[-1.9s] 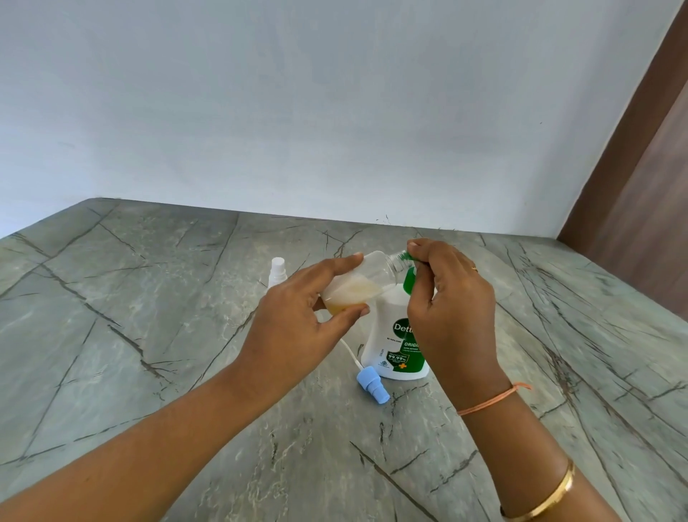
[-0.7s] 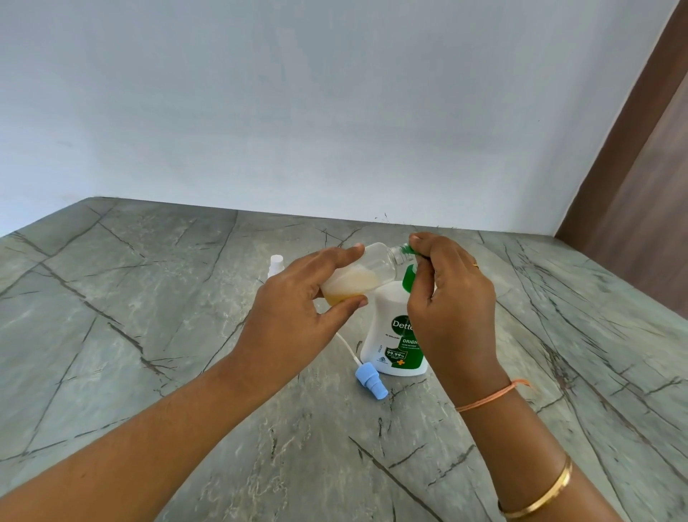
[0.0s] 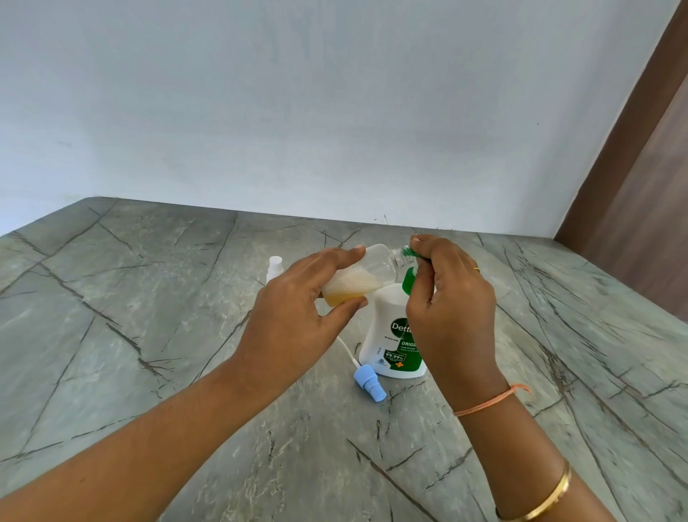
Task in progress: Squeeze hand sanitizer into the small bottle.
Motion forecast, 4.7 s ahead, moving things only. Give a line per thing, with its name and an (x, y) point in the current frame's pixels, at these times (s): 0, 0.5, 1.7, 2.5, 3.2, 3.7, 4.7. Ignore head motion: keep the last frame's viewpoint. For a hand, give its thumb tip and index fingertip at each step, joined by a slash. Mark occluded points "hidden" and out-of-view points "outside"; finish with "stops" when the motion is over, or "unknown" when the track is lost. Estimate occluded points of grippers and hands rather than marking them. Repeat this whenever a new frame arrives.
left hand: (368, 300)/(363, 243) (363, 306)/(359, 250) (382, 302)/(368, 259) (380, 293)/(368, 245) (379, 294)/(367, 249) stops

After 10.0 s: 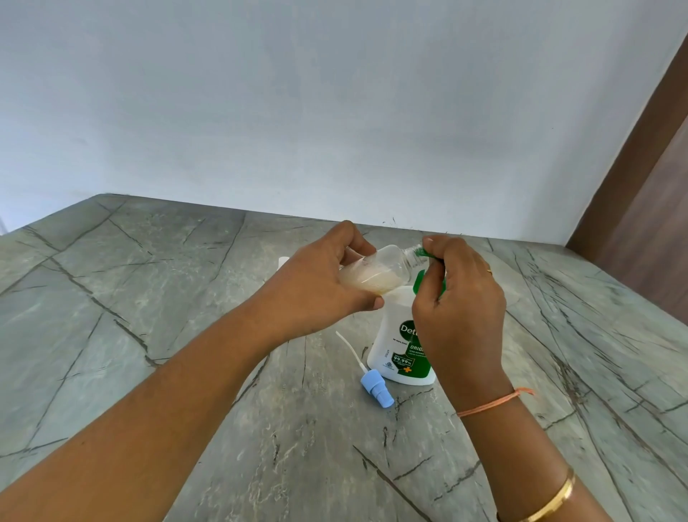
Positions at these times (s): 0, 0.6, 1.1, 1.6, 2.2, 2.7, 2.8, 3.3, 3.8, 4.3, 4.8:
right hand: (438, 261)/(426, 246) (436, 263)/(422, 247) (432, 268)/(418, 256) (437, 264)/(421, 249) (438, 264)/(423, 245) (437, 266)/(421, 250) (438, 266)/(423, 247) (435, 275)/(420, 251) (438, 265)/(420, 246) (440, 265)/(424, 247) (436, 270)/(419, 253)

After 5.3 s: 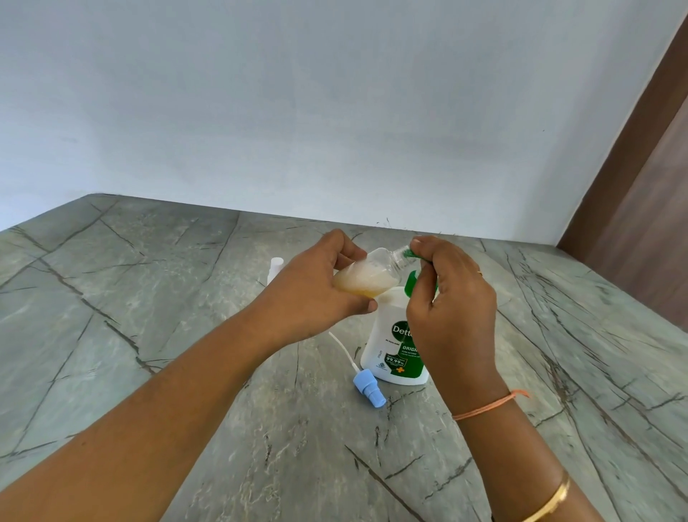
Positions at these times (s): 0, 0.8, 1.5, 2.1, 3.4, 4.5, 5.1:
left hand: (382, 303)/(369, 258) (385, 300)/(378, 253) (385, 301)/(374, 257) (390, 312)/(375, 273) stops

